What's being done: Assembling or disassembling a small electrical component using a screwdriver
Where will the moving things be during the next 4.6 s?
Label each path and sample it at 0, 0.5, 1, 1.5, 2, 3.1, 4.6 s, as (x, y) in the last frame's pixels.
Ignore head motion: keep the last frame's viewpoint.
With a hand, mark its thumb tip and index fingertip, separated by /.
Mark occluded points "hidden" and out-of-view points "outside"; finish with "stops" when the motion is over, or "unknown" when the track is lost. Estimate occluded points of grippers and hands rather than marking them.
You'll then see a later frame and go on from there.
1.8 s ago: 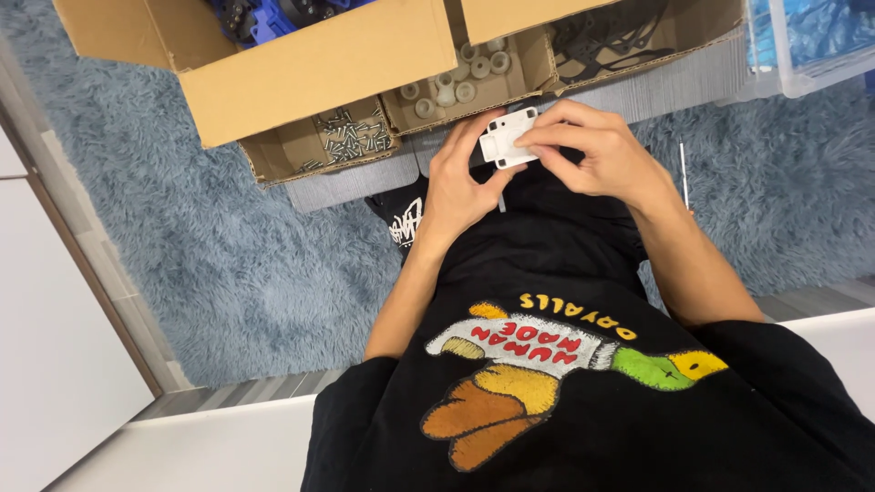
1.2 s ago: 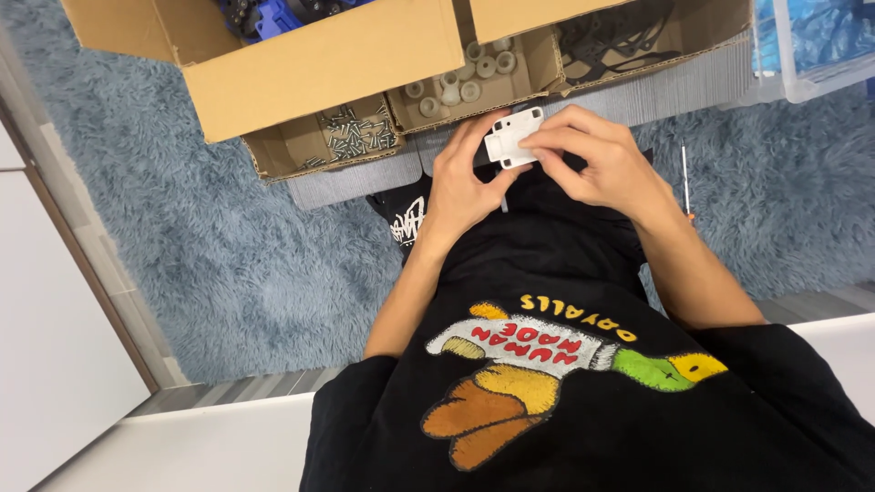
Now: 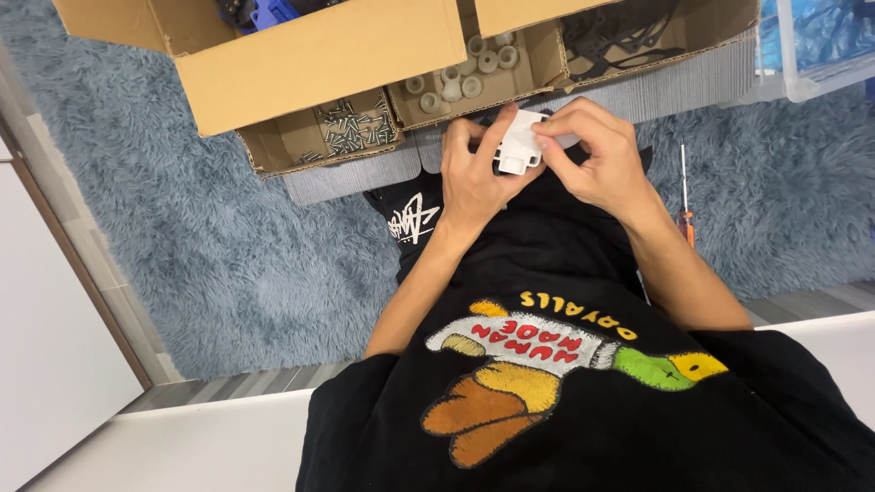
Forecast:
left hand: (542, 152)/(511, 109) (543, 152)/(513, 107) (543, 152)/(512, 107) (543, 154)/(510, 107) (547, 156)/(492, 112) (534, 148)/(494, 114) (529, 154)/(498, 125)
right hand: (537, 133)/(532, 130) (538, 131)/(534, 130) (540, 130)/(536, 128) (538, 135)/(533, 132) (537, 136)/(531, 130) (505, 130)/(497, 131) (507, 144)/(506, 138)

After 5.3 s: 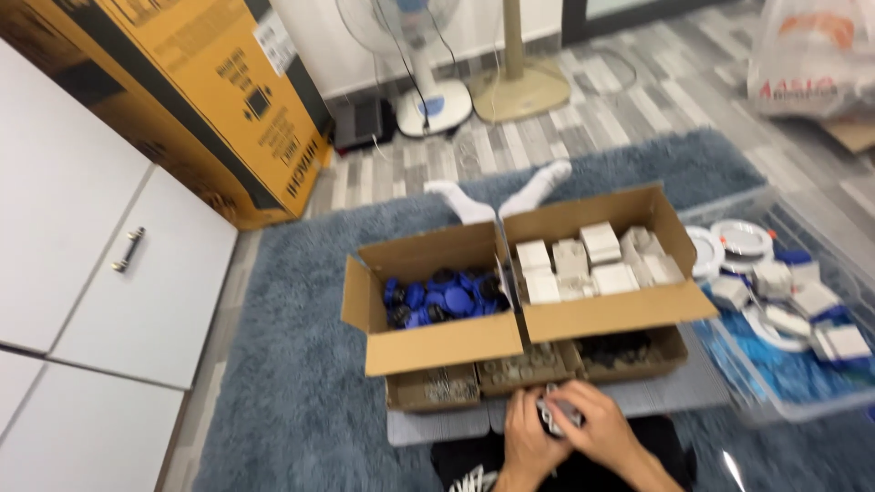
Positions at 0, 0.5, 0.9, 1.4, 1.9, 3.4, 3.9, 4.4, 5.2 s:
white plastic housing: (559, 413) (546, 418) (541, 428) (529, 418) (566, 412) (621, 257) (638, 242) (654, 241) (654, 241)
left hand: (564, 417)/(542, 392) (562, 449)/(537, 408) (556, 470)/(526, 410) (547, 466)/(533, 401) (553, 442)/(566, 430) (580, 491)/(585, 466) (536, 450)/(531, 427) (495, 432)/(490, 396) (483, 405)/(503, 389)
right hand: (550, 407)/(549, 401) (596, 409)/(596, 407) (581, 408)/(573, 403) (574, 412)/(570, 405) (582, 461)/(574, 397) (636, 272)/(624, 248) (629, 265)/(641, 254) (521, 406)/(516, 382) (738, 285)/(756, 266)

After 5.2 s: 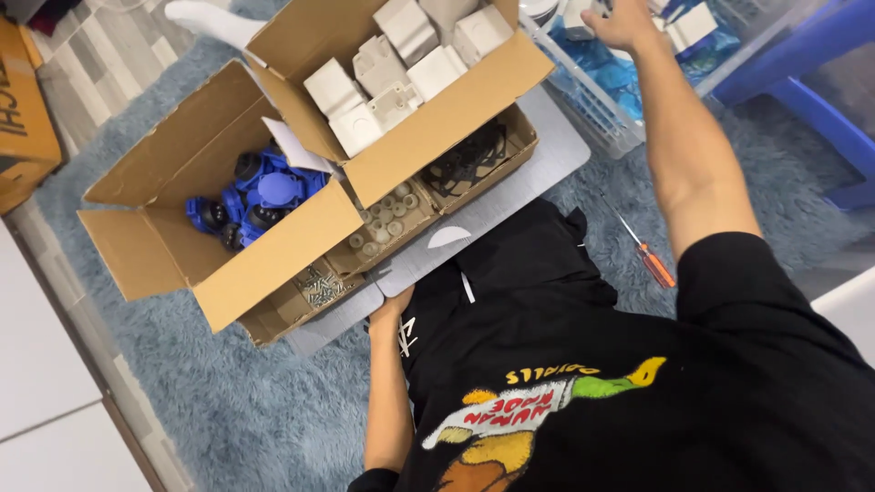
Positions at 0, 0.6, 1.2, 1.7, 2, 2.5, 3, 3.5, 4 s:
white socket with blue cover: (584, 16) (615, 22) (505, 259) (426, 278) stops
left hand: (382, 272)/(393, 248) (430, 280)/(403, 262) (440, 335)/(423, 301) (406, 305)/(397, 287) (408, 296)/(398, 286) (406, 303)/(406, 292) (405, 304)/(411, 295) (403, 304)/(411, 293) (407, 303)/(416, 287)
right hand: (583, 13)/outside (609, 34)/outside (492, 304)/(487, 236) (424, 299)/(409, 265) (426, 298)/(414, 262) stops

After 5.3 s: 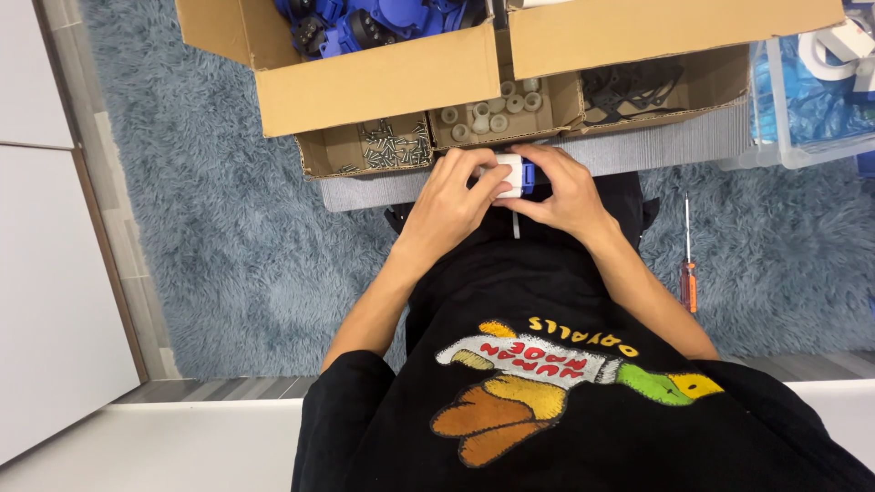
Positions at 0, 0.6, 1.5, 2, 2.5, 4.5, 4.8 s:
small white round grommet: hidden hidden (493, 176) (452, 139) (459, 129) hidden hidden
left hand: (504, 182)/(509, 168) (496, 191)/(512, 177) (484, 183)/(498, 163) (469, 141)/(451, 146) (450, 138)/(461, 141) (528, 189)/(513, 154) (530, 187)/(514, 158)

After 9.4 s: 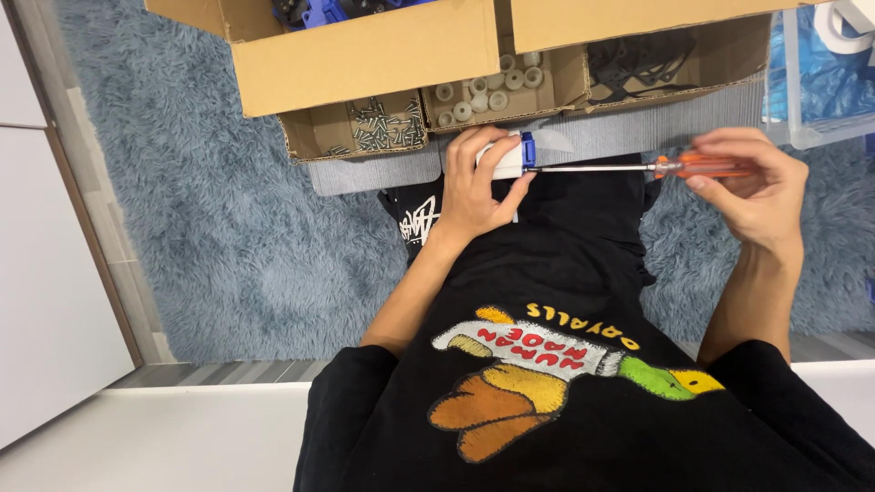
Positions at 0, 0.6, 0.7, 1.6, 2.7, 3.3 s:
right hand: (692, 177)/(704, 150) (694, 171)/(697, 149) (699, 156)/(693, 152) (689, 188)/(713, 157) (692, 184)/(711, 162) (693, 180)/(709, 159)

